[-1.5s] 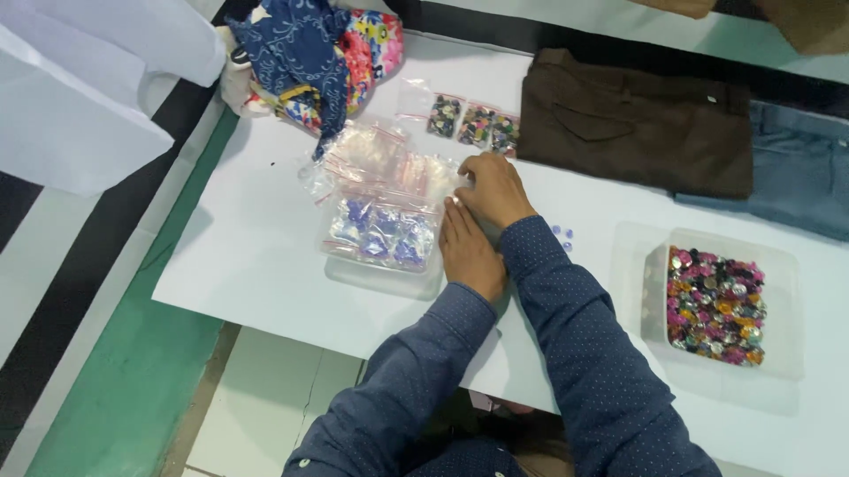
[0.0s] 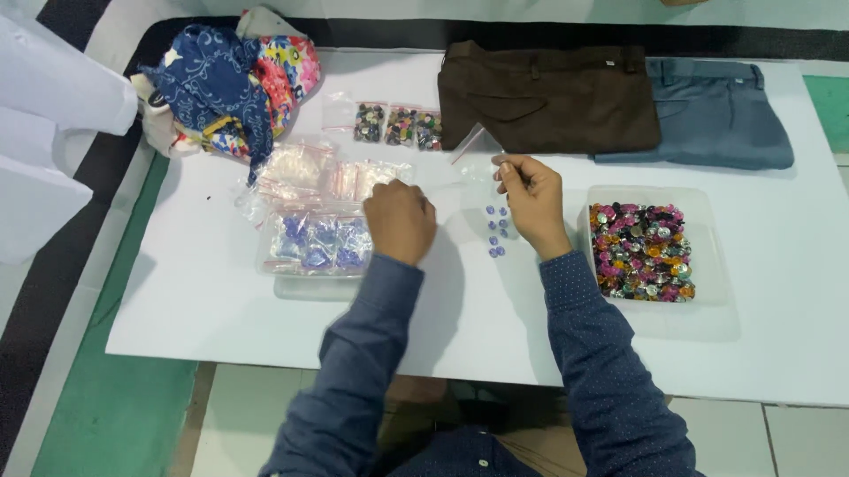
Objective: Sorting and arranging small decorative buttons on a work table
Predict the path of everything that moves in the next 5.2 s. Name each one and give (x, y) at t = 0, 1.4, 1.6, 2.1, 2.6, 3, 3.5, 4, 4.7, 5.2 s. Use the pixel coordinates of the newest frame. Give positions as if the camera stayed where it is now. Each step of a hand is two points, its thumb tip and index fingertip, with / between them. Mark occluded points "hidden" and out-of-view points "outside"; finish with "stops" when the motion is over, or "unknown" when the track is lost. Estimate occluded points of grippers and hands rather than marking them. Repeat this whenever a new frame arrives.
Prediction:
small clear zip bag: (475, 152) (477, 194) (479, 196) (478, 194) (485, 206) (489, 199) (468, 192) (464, 191) (465, 184) (473, 190)
small blue button: (491, 209) hidden hidden hidden hidden hidden (495, 207) (478, 175) hidden hidden
small blue button: (492, 225) (492, 225) (492, 225) (492, 225) (492, 225) (492, 225) (492, 225) (492, 225) (500, 219) (491, 183)
left hand: (425, 204)/(418, 203) (473, 195)/(468, 191) (486, 204)/(479, 172) (466, 197)/(476, 174) (495, 220)/(492, 182) (503, 206)/(498, 171) (482, 201)/(469, 163) (484, 201)/(468, 162) (482, 191)/(466, 156) (490, 200)/(477, 162)
right hand: (507, 165)/(495, 160) (484, 191)/(483, 194) (471, 200)/(482, 185) (483, 207)/(480, 193) (500, 196)/(497, 190) (504, 182)/(504, 180) (495, 213)/(492, 200) (476, 180)/(476, 167) (497, 228)/(499, 217) (488, 190)/(491, 180)

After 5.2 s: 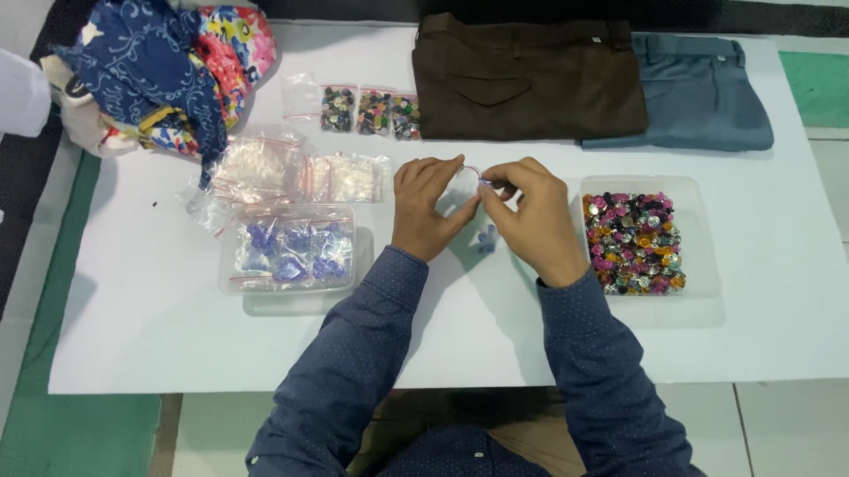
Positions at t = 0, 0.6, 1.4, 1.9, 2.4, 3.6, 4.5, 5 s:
small clear zip bag: (460, 187) (458, 187) (458, 190) (458, 189) (457, 190) (480, 211) (325, 245) (258, 245)
left hand: (479, 197)/(464, 157) (478, 195)/(462, 156) (477, 197)/(461, 159) (478, 196)/(462, 158) (478, 195)/(461, 159) (468, 215)/(471, 197) (309, 230)/(318, 196) (243, 219)/(253, 207)
right hand: (480, 189)/(482, 178) (487, 242)/(490, 218) (481, 226)/(482, 228) (494, 181)/(492, 163) (488, 248)/(480, 245) (476, 222)/(482, 202) (337, 268)/(335, 220) (256, 283)/(260, 264)

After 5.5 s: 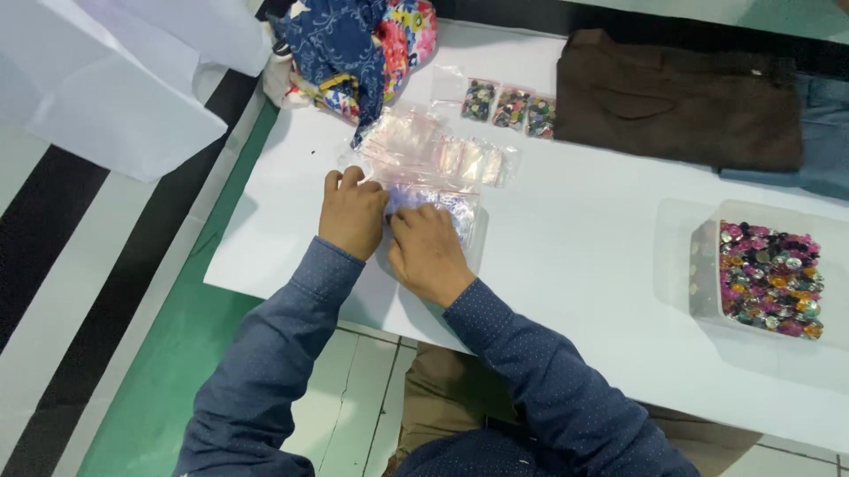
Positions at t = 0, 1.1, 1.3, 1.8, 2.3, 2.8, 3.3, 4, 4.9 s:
left hand: (378, 211)/(382, 206) (637, 321)/(648, 298) (710, 317)/(736, 303) (745, 275)/(742, 279) (754, 282)/(758, 283) (747, 266)/(767, 254) (736, 269)/(754, 256) (747, 275)/(753, 264) (814, 265)/(840, 255)
right hand: (394, 243)/(392, 231) (658, 323)/(654, 305) (770, 347)/(770, 321) (760, 354)/(784, 337) (768, 342)/(798, 292) (778, 344)/(822, 296) (782, 334)/(818, 296) (834, 291)/(839, 266) (839, 267)/(831, 264)

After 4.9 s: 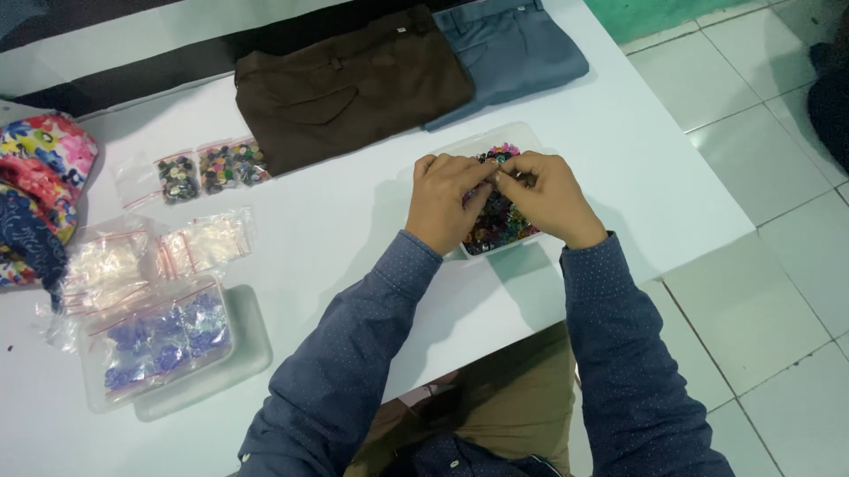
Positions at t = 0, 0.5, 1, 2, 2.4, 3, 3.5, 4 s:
left hand: (486, 186)/(494, 170) (464, 187)/(467, 179) (465, 192)/(468, 181) (467, 196)/(470, 199) (473, 192)/(478, 181) (459, 182)/(467, 180) (453, 190)/(467, 181) (468, 182)/(475, 176)
right hand: (497, 180)/(495, 178) (483, 199)/(477, 181) (500, 191)/(494, 180) (515, 174)/(504, 164) (527, 166)/(513, 158) (516, 181)/(499, 171) (492, 205)/(487, 183) (504, 185)/(496, 170)

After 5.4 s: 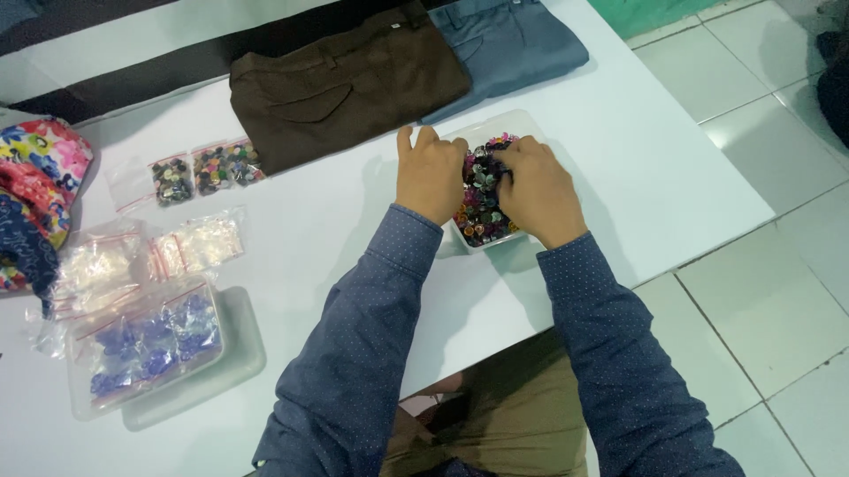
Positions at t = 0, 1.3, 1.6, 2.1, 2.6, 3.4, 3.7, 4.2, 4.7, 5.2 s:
left hand: (444, 169)/(459, 159) (465, 178)/(472, 171) (462, 175)/(466, 171) (463, 173)/(466, 164) (466, 169)/(470, 158) (485, 178)/(481, 169) (480, 162)/(478, 163) (461, 168)/(468, 159) (456, 172)/(463, 162) (461, 173)/(470, 163)
right hand: (506, 177)/(495, 161) (514, 168)/(489, 148) (505, 178)/(485, 145) (505, 172)/(484, 152) (527, 142)/(509, 126) (517, 172)/(508, 154) (514, 158)/(495, 144) (539, 159)/(522, 148) (526, 156)/(510, 141) (518, 165)/(506, 156)

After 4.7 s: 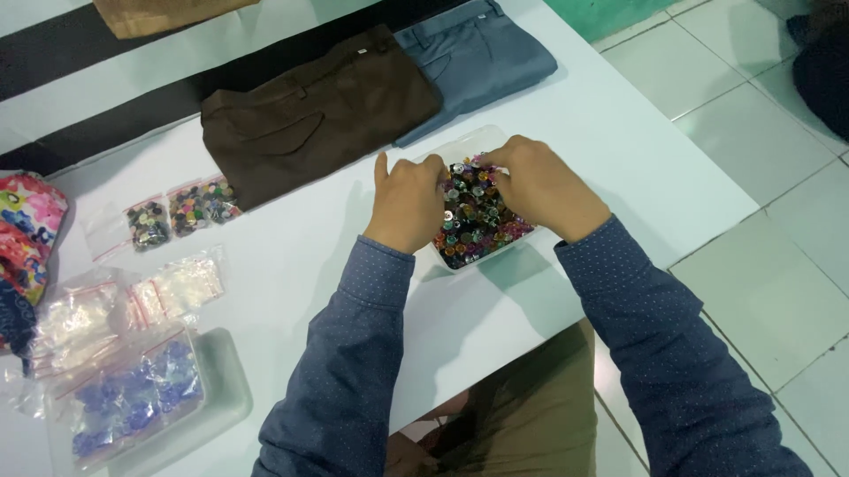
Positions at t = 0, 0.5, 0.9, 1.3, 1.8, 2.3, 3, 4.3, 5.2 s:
small blue button: hidden hidden hidden hidden (389, 214) (346, 229) (301, 244) (309, 251) (309, 251)
small blue button: hidden hidden hidden hidden (404, 209) (363, 224) (321, 239) stops
left hand: (432, 194)/(438, 183) (438, 194)/(446, 183) (452, 195)/(460, 181) (463, 199)/(468, 185) (389, 224)/(388, 210) (292, 263)/(288, 248) (303, 256)/(298, 242) (312, 264)/(295, 241) (423, 224)/(430, 221)
right hand: (500, 173)/(483, 159) (494, 182)/(482, 173) (500, 187)/(482, 148) (496, 190)/(491, 177) (408, 220)/(403, 202) (303, 251)/(296, 243) (320, 247)/(314, 239) (326, 254)/(315, 226) (513, 218)/(501, 217)

